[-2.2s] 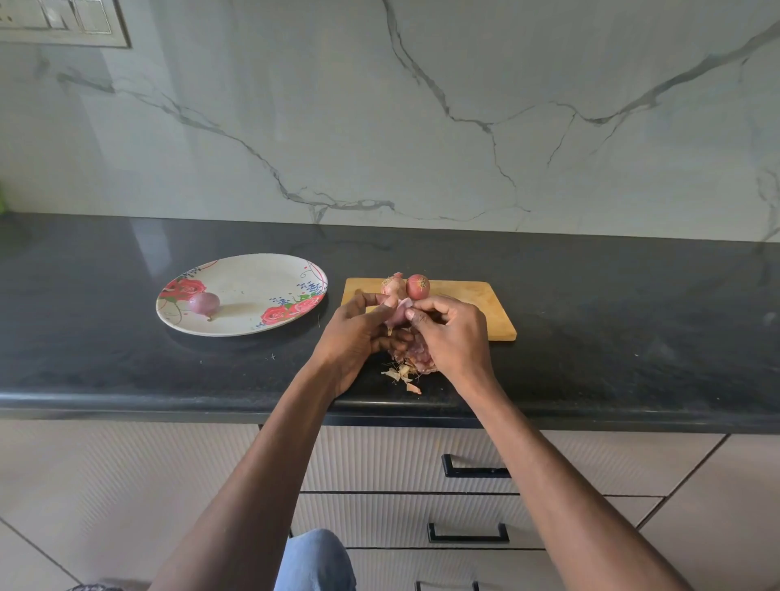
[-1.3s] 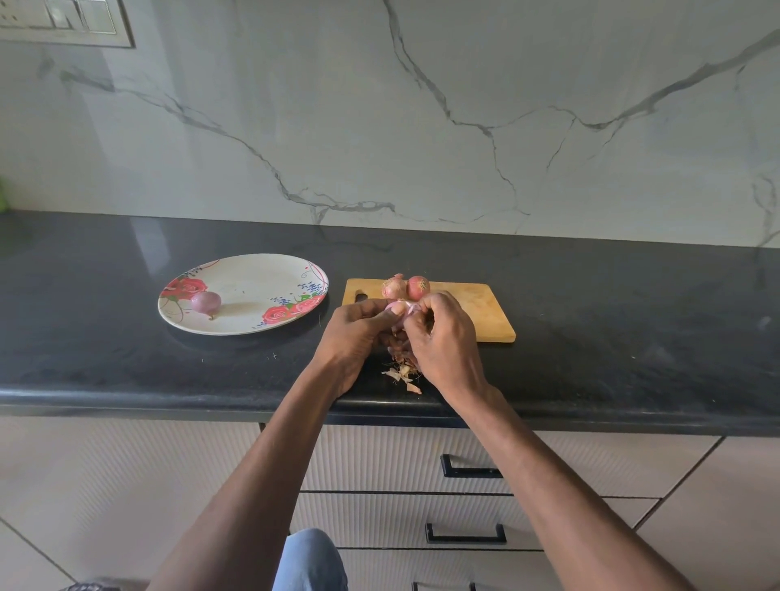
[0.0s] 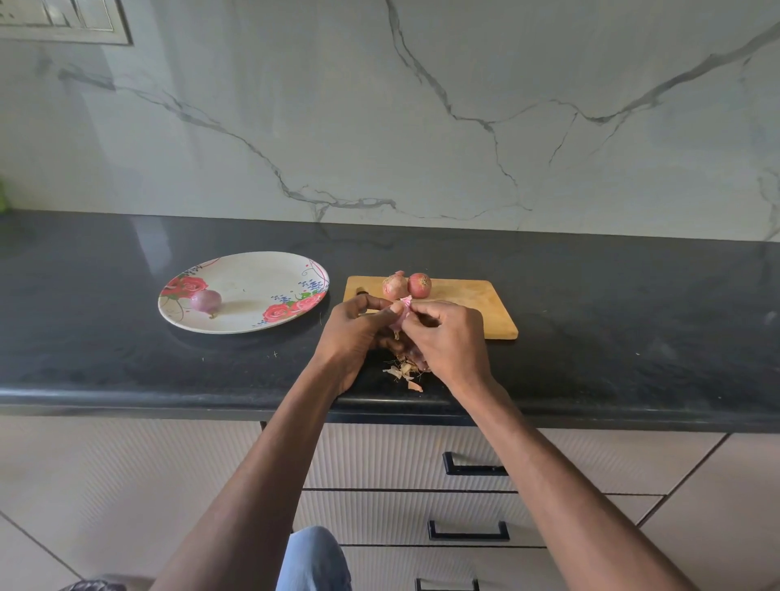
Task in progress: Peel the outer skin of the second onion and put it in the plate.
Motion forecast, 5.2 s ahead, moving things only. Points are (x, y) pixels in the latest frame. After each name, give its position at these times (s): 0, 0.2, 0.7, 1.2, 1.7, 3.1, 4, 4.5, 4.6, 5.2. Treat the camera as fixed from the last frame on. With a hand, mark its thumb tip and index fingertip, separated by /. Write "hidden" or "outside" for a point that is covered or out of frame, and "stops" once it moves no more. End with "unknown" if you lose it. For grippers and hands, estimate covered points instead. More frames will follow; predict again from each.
right hand: (401, 308)/(401, 315) (404, 309)/(409, 329) (406, 312)/(412, 329) (410, 310)/(412, 312) (423, 305)/(420, 293) (406, 310)/(414, 329) (422, 309)/(420, 296) (392, 311)/(405, 286) (396, 319)/(403, 289) (406, 312)/(405, 305)

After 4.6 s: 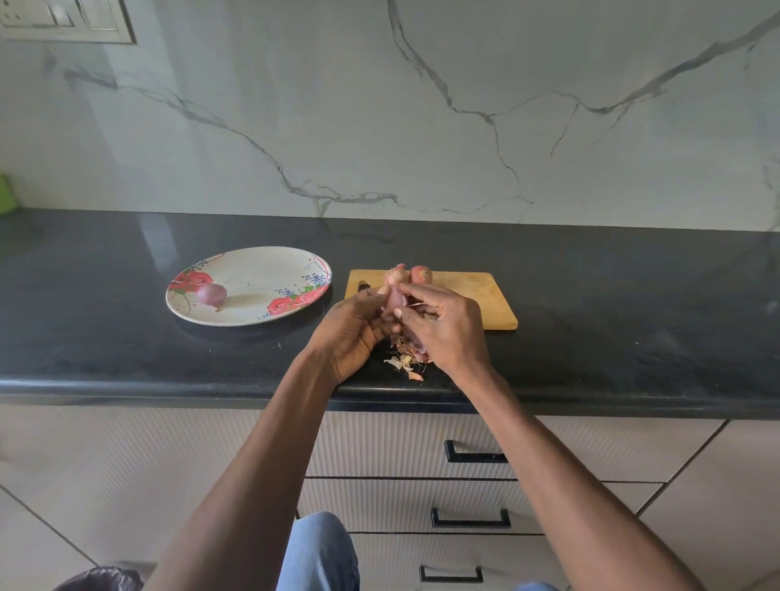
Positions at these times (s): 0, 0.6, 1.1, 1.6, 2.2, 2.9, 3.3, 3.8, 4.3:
right hand: (397, 310)/(404, 281) (407, 303)/(406, 297) (421, 294)/(421, 296) (420, 299)/(418, 296) (407, 301)/(407, 294) (398, 291)/(404, 300) (419, 292)/(414, 300) (397, 309)/(399, 294) (418, 293)/(414, 277)

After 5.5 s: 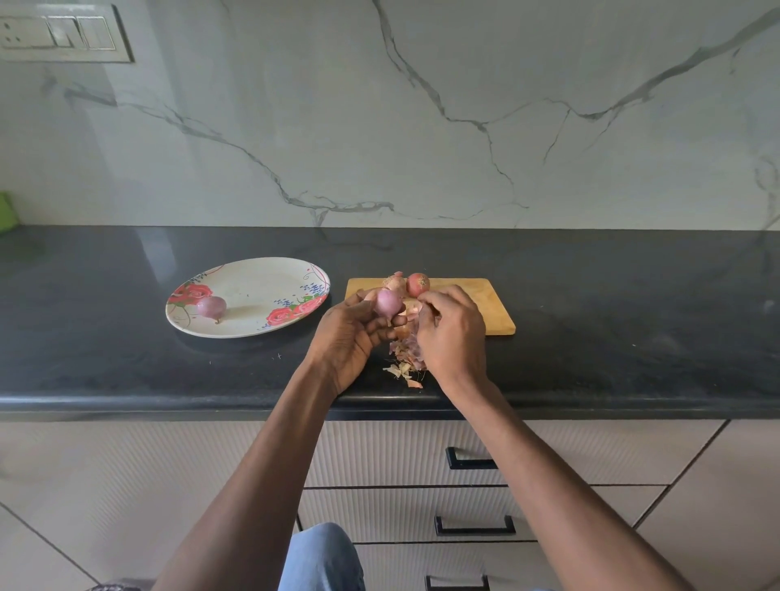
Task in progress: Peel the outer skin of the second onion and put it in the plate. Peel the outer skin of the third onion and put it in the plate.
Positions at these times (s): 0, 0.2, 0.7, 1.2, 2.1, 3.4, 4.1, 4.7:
small purple onion: (389, 301) (393, 304) (391, 303) (394, 301) (397, 301) (376, 299) (179, 284) (186, 295)
left hand: (374, 301)/(390, 295) (382, 303)/(396, 294) (376, 301)/(392, 294) (382, 292)/(397, 300) (392, 297)/(403, 300) (370, 296)/(382, 290) (196, 285)/(178, 276) (187, 294)/(198, 287)
right hand: (424, 307)/(419, 296) (403, 306)/(406, 290) (408, 308)/(409, 287) (406, 311)/(413, 317) (401, 302)/(407, 288) (446, 308)/(439, 292) (272, 288)/(266, 284) (272, 299)/(273, 303)

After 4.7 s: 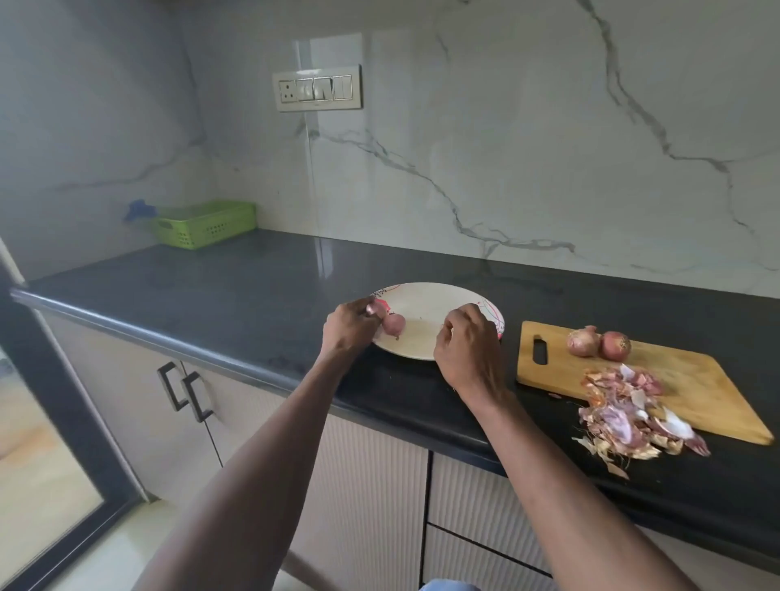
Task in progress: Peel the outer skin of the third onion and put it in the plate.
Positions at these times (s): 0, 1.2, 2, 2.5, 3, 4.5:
small purple onion: (377, 310) (404, 313) stops
small brownish-pink onion: (584, 342) (583, 334) (641, 335) (651, 368) (667, 364) (642, 384)
left hand: (377, 309)/(385, 303) (587, 341)/(586, 319) (617, 331)/(629, 325) (619, 357)/(617, 370) (617, 371)/(624, 342) (642, 400)/(632, 365)
right hand: (451, 329)/(452, 332) (646, 325)/(632, 323) (645, 350)/(641, 319) (652, 385)/(649, 355) (662, 396)/(667, 350) (656, 383)/(659, 390)

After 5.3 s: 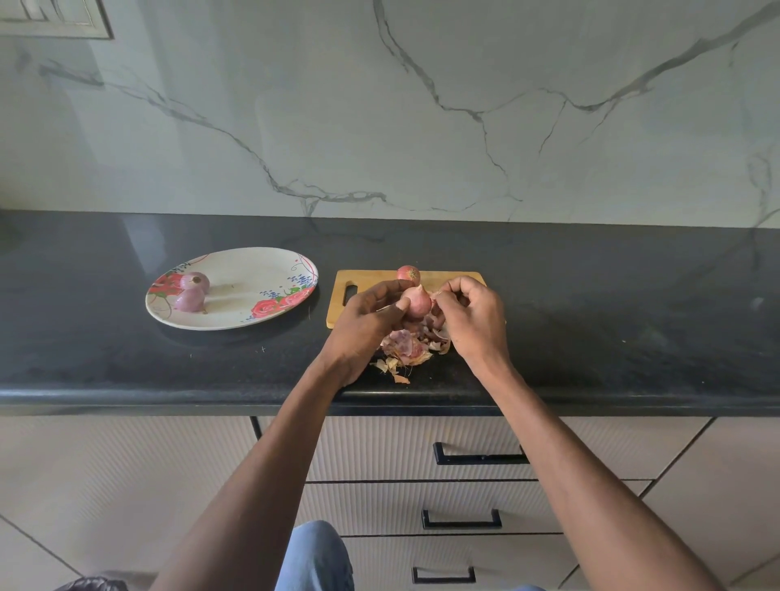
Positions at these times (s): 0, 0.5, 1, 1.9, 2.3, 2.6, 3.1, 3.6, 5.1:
small brownish-pink onion: (416, 301) (408, 301) (407, 302) (411, 303) (407, 301) (407, 304) (396, 300) stops
left hand: (405, 304)/(413, 290) (398, 302)/(402, 292) (404, 307)/(408, 291) (408, 310)/(411, 292) (409, 308)/(411, 292) (400, 297)/(411, 299) (384, 282)/(400, 294) (383, 284)/(393, 293) (386, 286)/(404, 302)
right hand: (437, 293)/(436, 302) (434, 297)/(442, 294) (417, 298)/(421, 281) (425, 303)/(427, 307) (425, 306)/(429, 311) (424, 304)/(429, 310) (422, 303)/(427, 306) (419, 302)/(424, 295) (423, 296)/(427, 307)

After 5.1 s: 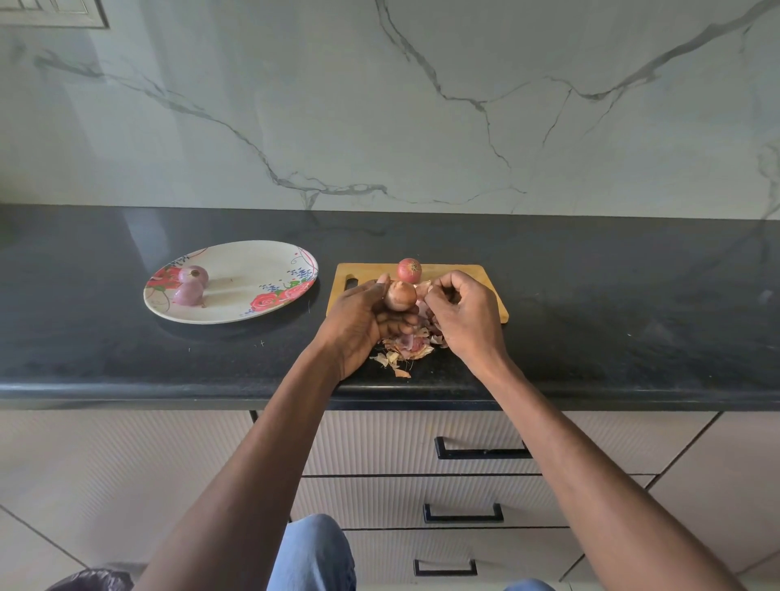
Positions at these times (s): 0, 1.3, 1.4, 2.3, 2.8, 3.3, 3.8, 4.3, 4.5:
left hand: (386, 279)/(405, 296) (395, 293)/(401, 295) (396, 291)/(402, 295) (387, 287)/(401, 285) (376, 280)/(392, 284) (393, 286)/(394, 290) (400, 288)/(403, 292) (400, 290)/(407, 290) (395, 291)/(408, 288)
right hand: (424, 289)/(429, 301) (422, 297)/(419, 295) (421, 299)/(419, 297) (428, 293)/(433, 299) (430, 290)/(429, 287) (412, 300)/(414, 291) (419, 303)/(420, 310) (426, 294)/(426, 307) (430, 291)/(433, 305)

